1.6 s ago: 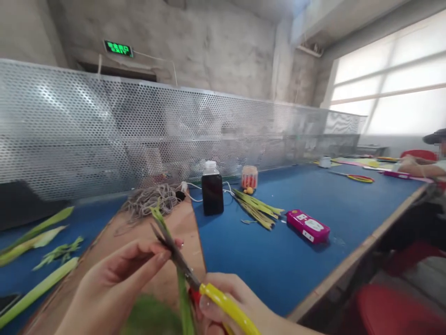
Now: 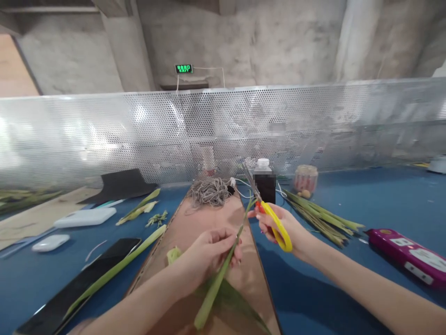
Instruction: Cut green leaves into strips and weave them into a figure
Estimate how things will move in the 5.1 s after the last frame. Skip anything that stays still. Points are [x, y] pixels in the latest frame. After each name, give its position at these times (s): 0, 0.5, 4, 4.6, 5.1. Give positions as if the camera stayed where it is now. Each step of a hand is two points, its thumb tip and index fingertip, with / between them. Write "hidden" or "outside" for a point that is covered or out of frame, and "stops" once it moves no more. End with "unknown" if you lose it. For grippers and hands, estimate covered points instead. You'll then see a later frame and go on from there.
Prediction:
scissors with red and yellow handles: [265, 209] [279, 218] hidden hidden [255, 252]
narrow green leaf split into strips: [224, 265] [246, 272] [221, 255] stops
left hand: [240, 236]/[241, 247] [252, 256]/[256, 256] [223, 220]/[224, 222] stops
right hand: [255, 213]/[255, 216] [258, 228]/[260, 226] unknown

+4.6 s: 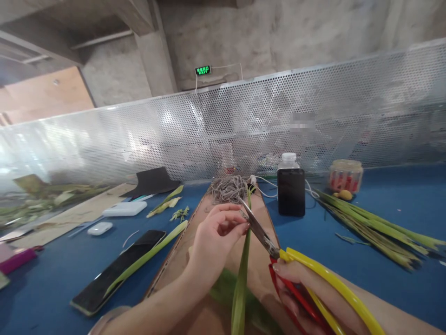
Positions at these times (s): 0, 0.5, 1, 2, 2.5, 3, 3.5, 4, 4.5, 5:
scissors with red and yellow handles: hidden [284, 264] [284, 264] [285, 265] [309, 224] [309, 218] [307, 233] [322, 244] stops
narrow green leaf split into strips: [244, 263] [245, 260] [245, 262] [248, 281] [248, 281] [248, 281] [235, 259] [240, 235] [243, 239] [249, 241]
left hand: [246, 222]/[246, 224] [247, 223]/[248, 225] [247, 223]/[248, 225] [242, 217]/[242, 219] [234, 224]/[236, 227] [228, 220]/[228, 220] [249, 238]/[246, 244] [237, 213]/[238, 218] [243, 219]/[249, 222] [248, 222]/[254, 224]

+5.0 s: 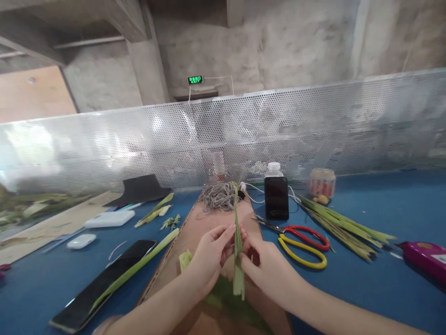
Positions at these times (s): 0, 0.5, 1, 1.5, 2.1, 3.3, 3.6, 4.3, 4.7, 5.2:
narrow green leaf split into strips: [238, 244] [230, 233] [234, 252] [237, 259] [243, 258] [245, 238] [241, 245] [238, 244] [231, 243] [238, 252]
broad green leaf: [226, 298] [226, 298] [222, 305] [211, 315] [209, 319] stops
left hand: [237, 226]/[242, 227] [231, 224]/[233, 228] [240, 230]/[235, 239] [245, 239]/[234, 248] [248, 253]/[252, 246] [239, 244]/[250, 238] [244, 238]/[246, 243] [237, 231]/[241, 243] [229, 226]/[233, 237] [238, 237]/[244, 241]
right hand: [243, 255]/[245, 260] [255, 242]/[259, 246] [243, 255]/[233, 246] [238, 279]/[231, 275] [239, 270]/[248, 266] [270, 208]/[269, 207] [256, 238]/[255, 213] [258, 267]/[243, 250] [254, 289]/[238, 251] [247, 252]/[242, 247]

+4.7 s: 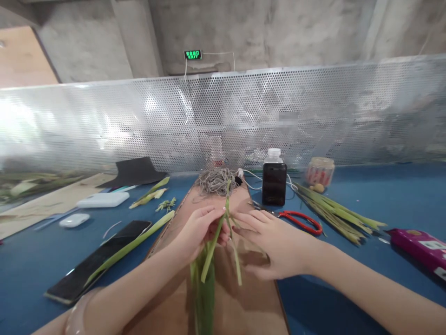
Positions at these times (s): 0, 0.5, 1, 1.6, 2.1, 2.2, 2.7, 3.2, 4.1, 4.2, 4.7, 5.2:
narrow green leaf split into strips: [227, 226] [234, 235] [237, 240] [235, 239] [236, 228] [234, 225] [233, 223] [245, 233] [230, 236] [229, 234] [232, 230] [239, 244]
left hand: [226, 209]/[229, 221] [235, 220]/[241, 224] [240, 225]/[248, 226] [239, 225]/[245, 223] [232, 223]/[237, 220] [229, 220]/[235, 219] [223, 219]/[237, 215] [234, 218]/[234, 226] [227, 209]/[232, 218] [226, 209]/[231, 217] [225, 205]/[231, 213] [239, 218]/[248, 222]
right hand: [248, 269]/[234, 233] [244, 235]/[239, 230] [238, 251]/[230, 246] [239, 254]/[231, 245] [258, 224]/[262, 226] [264, 212]/[265, 212] [264, 204]/[270, 204] [265, 243]/[250, 226] [242, 223]/[232, 235] [252, 213]/[239, 226] [256, 212]/[249, 228] [245, 224]/[234, 216]

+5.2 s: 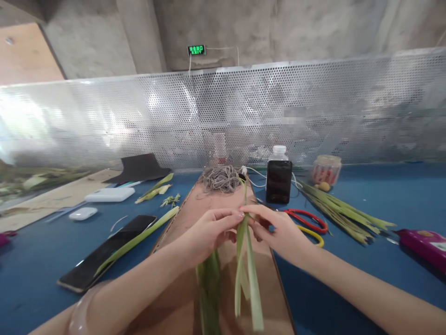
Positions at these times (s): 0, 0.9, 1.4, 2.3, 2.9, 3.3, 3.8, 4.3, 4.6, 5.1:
narrow green leaf split into strips: [245, 240] [246, 222] [237, 229] [241, 231] [240, 223] [239, 219] [243, 218] [240, 217] [243, 227] [248, 221]
left hand: [245, 215]/[254, 219] [239, 212]/[244, 216] [243, 218]/[246, 220] [242, 217]/[239, 212] [242, 213]/[243, 220] [236, 209]/[237, 211] [236, 217]/[237, 214] [232, 214]/[233, 211] [242, 220]/[242, 218] [241, 216]/[242, 214]
right hand: [251, 221]/[240, 213] [249, 217]/[253, 217] [242, 229]/[246, 230] [247, 234]/[242, 236] [249, 223]/[244, 226] [251, 222]/[248, 222] [255, 218]/[253, 219] [258, 232]/[245, 223] [246, 231]/[243, 212] [257, 213]/[253, 215]

